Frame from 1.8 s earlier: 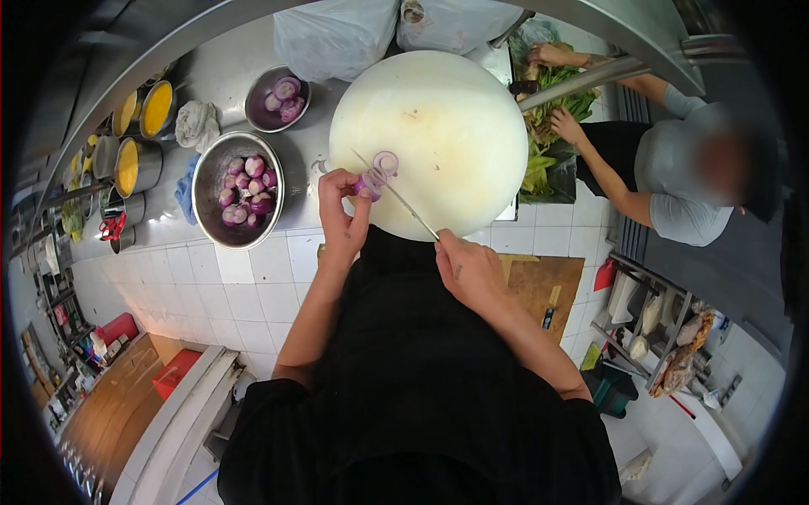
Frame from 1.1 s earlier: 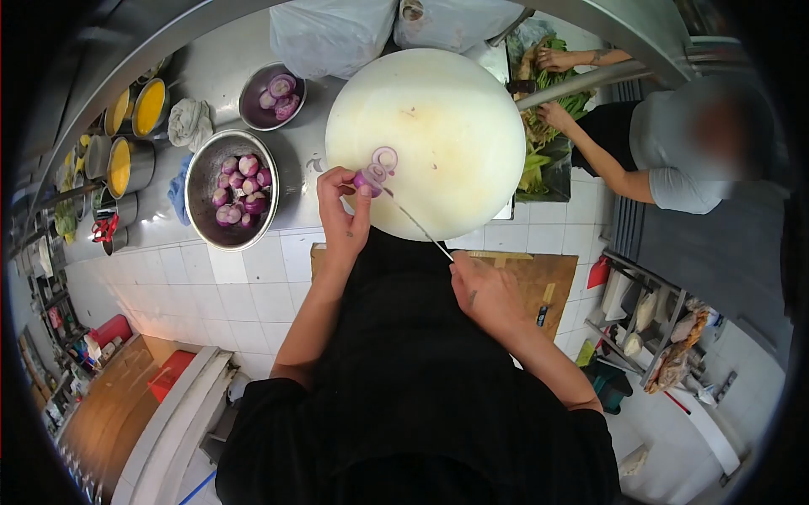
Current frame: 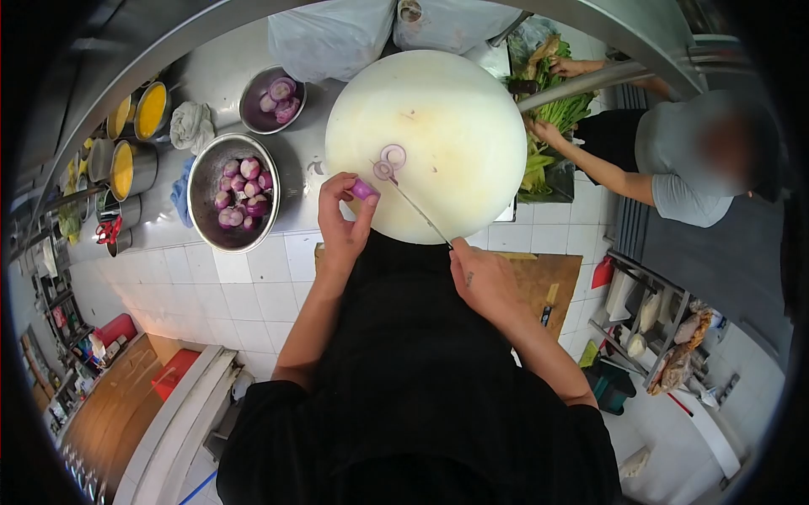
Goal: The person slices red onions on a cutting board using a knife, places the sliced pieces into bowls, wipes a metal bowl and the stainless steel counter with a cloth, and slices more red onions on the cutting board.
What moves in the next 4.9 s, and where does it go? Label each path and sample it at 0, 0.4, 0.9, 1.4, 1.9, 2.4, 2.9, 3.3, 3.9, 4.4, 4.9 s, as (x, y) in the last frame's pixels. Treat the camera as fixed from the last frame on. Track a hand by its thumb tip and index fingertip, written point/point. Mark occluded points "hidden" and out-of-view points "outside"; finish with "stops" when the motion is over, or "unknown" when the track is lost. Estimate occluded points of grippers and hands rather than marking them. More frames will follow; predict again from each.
red-handled kitchen knife: (427, 220) (416, 229) (418, 235) (414, 232) (404, 215) (414, 233) (421, 229) (408, 224) (413, 232) (411, 231) (400, 217)
left hand: (371, 195)/(354, 181) (364, 188)/(355, 181) (364, 187)/(354, 181) (365, 188)/(355, 182) (366, 186)/(359, 176) (361, 186)/(351, 180) stops
right hand: (454, 259)/(456, 250) (450, 270)/(453, 261) (457, 279)/(459, 272) (449, 273)/(455, 269) (435, 251)/(442, 246) (450, 275)/(457, 270) (449, 272)/(455, 266) (442, 266)/(446, 254) (453, 274)/(456, 268) (447, 270)/(451, 263) (431, 252)/(434, 243)

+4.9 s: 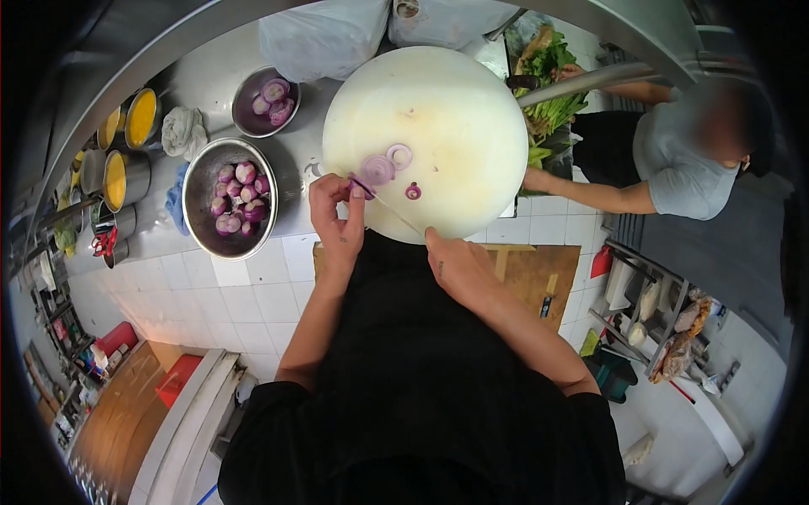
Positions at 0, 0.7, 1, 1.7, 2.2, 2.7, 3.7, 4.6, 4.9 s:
red-handled kitchen knife: (402, 218) (405, 222) (416, 209) (516, 221) (518, 233) (518, 235) (506, 216) (495, 201) (498, 200)
peeled red onion piece: (359, 188) (359, 191) (358, 193) (488, 179) (484, 176) (485, 176) (479, 172) stops
left hand: (357, 188)/(349, 180) (358, 189)/(349, 182) (359, 190)/(352, 182) (482, 183)/(487, 163) (481, 186)/(480, 167) (482, 186)/(480, 167) (473, 178)/(465, 166) (467, 169)/(456, 161) (482, 169)/(482, 108)
right hand: (434, 253)/(437, 244) (437, 259)/(442, 253) (445, 253)/(452, 247) (514, 234)/(506, 241) (519, 246)/(511, 254) (520, 247)/(512, 255) (505, 228)/(501, 239) (493, 210)/(492, 223) (495, 209)/(500, 225)

